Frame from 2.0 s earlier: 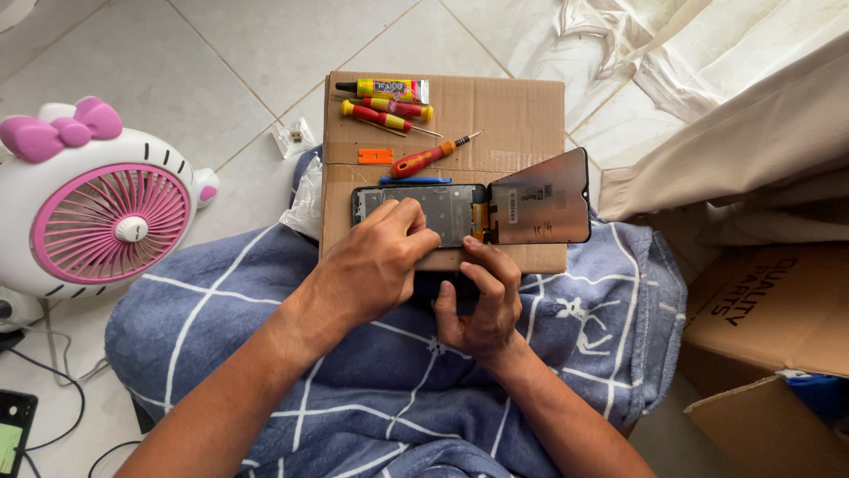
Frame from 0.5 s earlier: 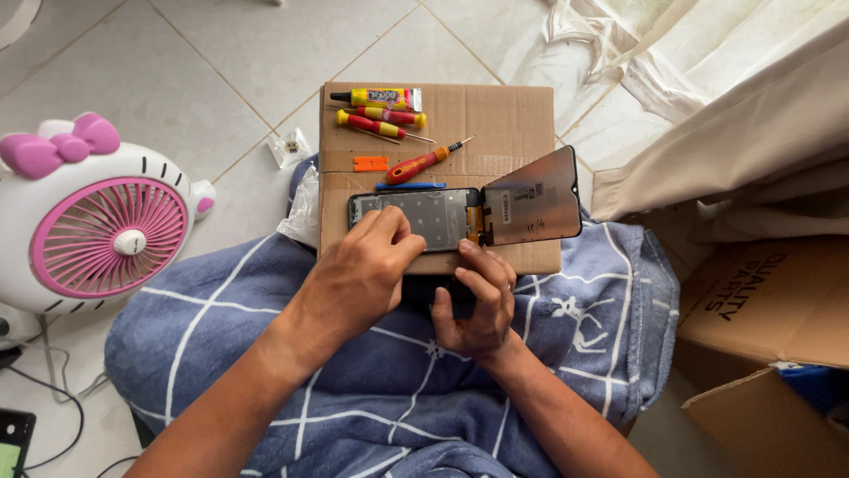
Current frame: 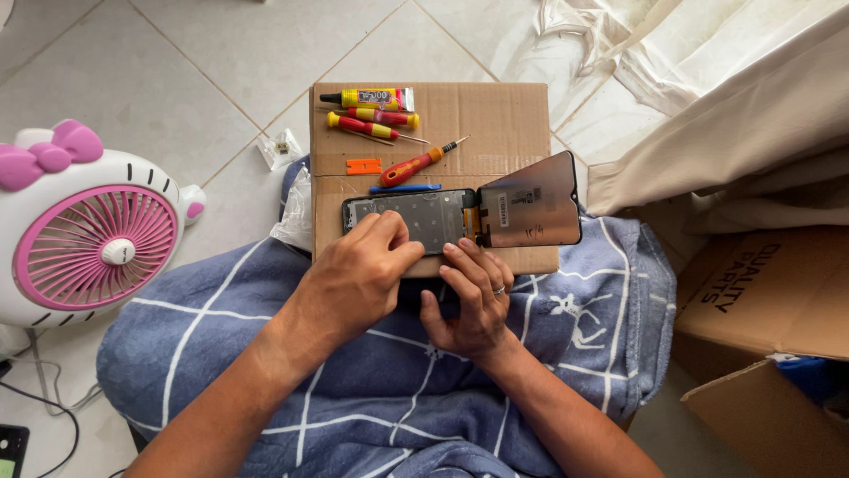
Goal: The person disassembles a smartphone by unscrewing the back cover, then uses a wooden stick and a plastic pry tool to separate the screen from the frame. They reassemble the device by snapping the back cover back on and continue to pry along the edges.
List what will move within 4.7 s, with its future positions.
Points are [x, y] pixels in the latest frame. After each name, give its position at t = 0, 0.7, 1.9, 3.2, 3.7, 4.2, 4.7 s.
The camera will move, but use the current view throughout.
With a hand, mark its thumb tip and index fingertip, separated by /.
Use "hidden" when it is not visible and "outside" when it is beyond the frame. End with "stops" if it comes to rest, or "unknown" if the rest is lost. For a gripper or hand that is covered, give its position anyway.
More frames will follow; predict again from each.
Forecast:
black smartphone with loose screen: [414, 223] [404, 226] stops
left hand: [399, 264]/[407, 259] [397, 271]/[405, 260] [386, 259]/[385, 252] [386, 262]/[394, 256] [362, 264]/[366, 256] [357, 261]/[373, 249] [364, 261]/[376, 253]
right hand: [425, 288]/[446, 269] [427, 286]/[440, 270] [428, 296]/[434, 273] [425, 289]/[421, 255] [421, 291]/[416, 255] unknown

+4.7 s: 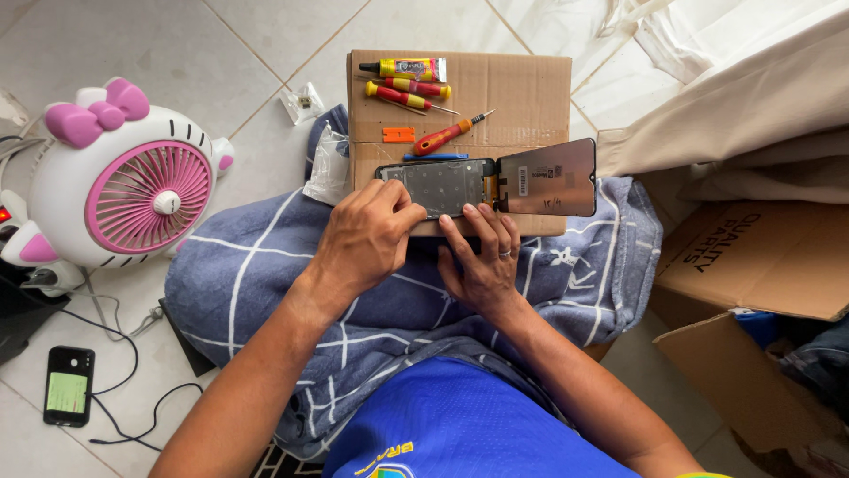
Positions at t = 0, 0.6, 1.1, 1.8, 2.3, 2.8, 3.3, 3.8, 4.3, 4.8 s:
left hand: [406, 224]/[417, 217] [411, 221]/[411, 223] [413, 198]/[412, 190] [402, 168]/[400, 158] [396, 163]/[404, 158] [400, 166]/[404, 154] [400, 167]/[404, 158] stops
right hand: [443, 247]/[442, 219] [445, 247]/[443, 220] [448, 249]/[448, 217] [393, 237]/[425, 171] [394, 239]/[426, 172] unknown

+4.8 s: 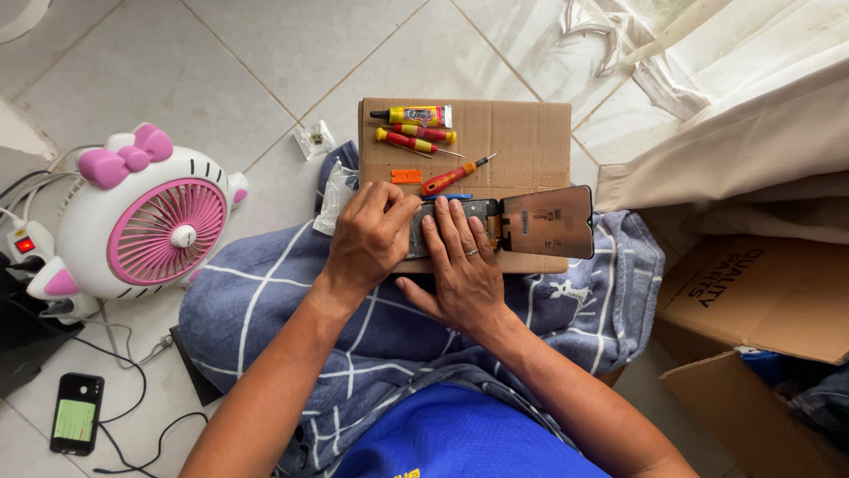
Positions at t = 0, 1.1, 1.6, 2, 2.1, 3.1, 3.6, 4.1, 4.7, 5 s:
black smartphone with loose screen: [438, 228] [434, 232] [434, 238] [429, 245] [426, 243] [434, 241] [431, 237] [434, 239] [440, 243] [444, 249]
clear squeeze bottle with orange nozzle: hidden hidden hidden [521, 242] [521, 242] [534, 229] [544, 137] [539, 147] stops
left hand: [403, 216]/[415, 201] [391, 231]/[397, 206] [404, 218]/[399, 189] [389, 234]/[391, 214] [384, 241]/[385, 221] [401, 248]/[382, 225] [396, 248]/[370, 226] [393, 249]/[371, 234] [396, 262]/[376, 233] [411, 275]/[374, 235]

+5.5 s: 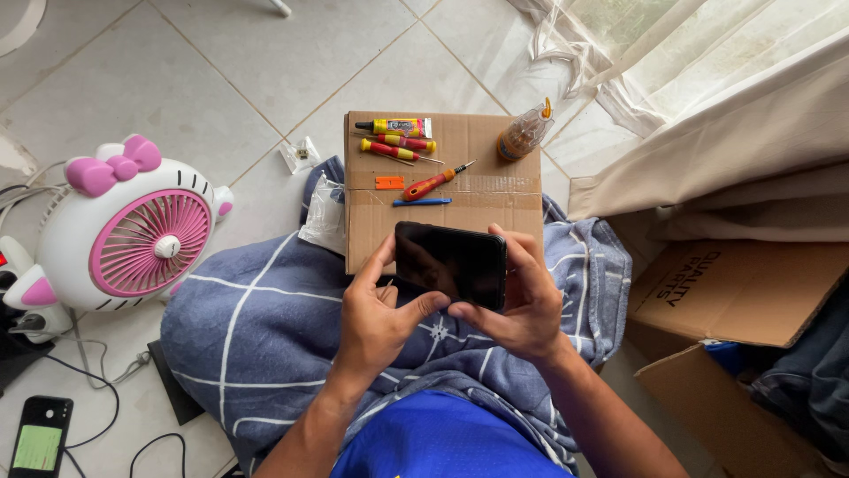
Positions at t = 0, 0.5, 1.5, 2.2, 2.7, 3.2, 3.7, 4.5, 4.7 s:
black smartphone with loose screen: [450, 266] [459, 266] [482, 341] [491, 353] [490, 356] [473, 336] [469, 335] [472, 345] [474, 346]
thin wooden stick: [387, 287] [396, 302] [440, 292] hidden hidden hidden [412, 296] [435, 318] [433, 315]
left hand: [443, 300]/[395, 238] [450, 308]/[419, 256] [435, 299]/[441, 286] [451, 315]/[456, 314] [458, 330]/[455, 321] [409, 284]/[415, 272] [435, 309]/[428, 278] [451, 340]/[449, 295] [445, 334]/[444, 293]
right hand: [454, 308]/[493, 226] [458, 322]/[492, 220] [510, 392]/[449, 293] [527, 401]/[450, 316] [519, 399]/[447, 320] [495, 396]/[444, 302] [486, 389]/[438, 298] stops

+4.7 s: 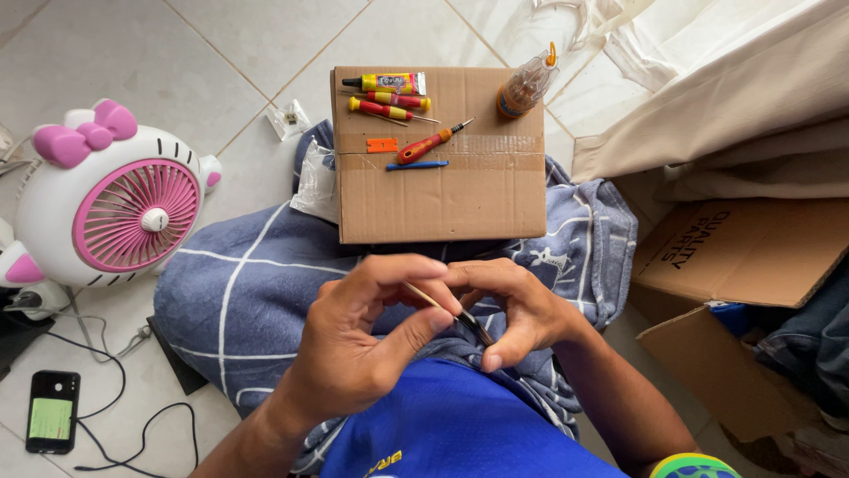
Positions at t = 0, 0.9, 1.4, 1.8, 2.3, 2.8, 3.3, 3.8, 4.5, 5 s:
black smartphone with loose screen: [472, 327] [468, 341] [463, 346] [460, 355] [459, 357] [462, 350] [466, 314] [470, 300] [479, 303] [481, 304]
thin wooden stick: [426, 297] hidden hidden hidden hidden [348, 256] [388, 238] [401, 199] stops
left hand: [440, 318]/[437, 274] [458, 315]/[433, 268] [453, 315]/[428, 272] [456, 336]/[435, 298] [455, 365]/[436, 331] [352, 264]/[370, 236] [381, 220]/[374, 214] [405, 193]/[390, 184] [380, 153]/[388, 140] [388, 154]/[401, 146]
right hand: [489, 369]/[430, 279] [469, 331]/[422, 276] [462, 333]/[421, 281] [464, 365]/[420, 287] [469, 390]/[422, 295] [478, 369]/[422, 296] [486, 333]/[432, 260] [484, 317]/[438, 245] [496, 321]/[448, 248] [498, 320]/[451, 247]

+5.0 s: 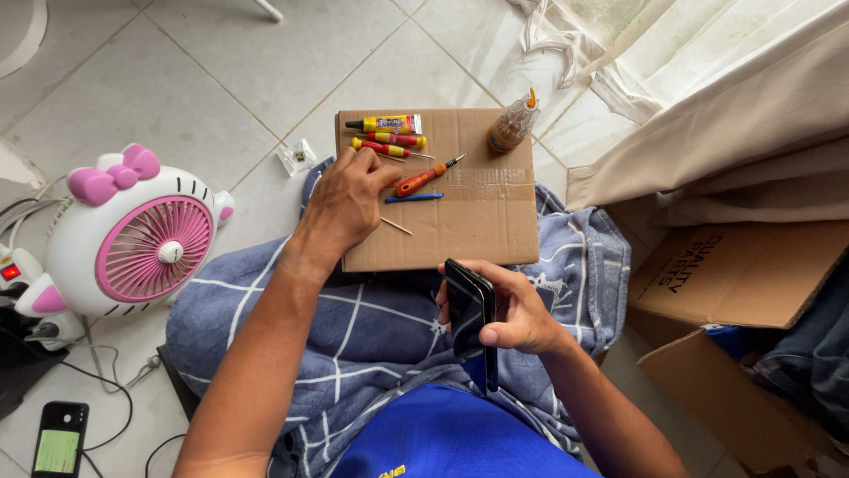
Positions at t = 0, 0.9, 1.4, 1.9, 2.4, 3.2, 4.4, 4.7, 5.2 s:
orange plastic razor blade: [375, 177] [375, 175] [376, 176] [338, 178] [339, 178] hidden hidden hidden [389, 224]
left hand: [385, 183]/[396, 176] [376, 183]/[378, 157] [362, 181]/[376, 163] [342, 178]/[336, 155] [333, 151]/[337, 178] [338, 166]/[336, 165] [363, 170]/[360, 173] [359, 167]/[365, 175] [387, 227]/[398, 207]

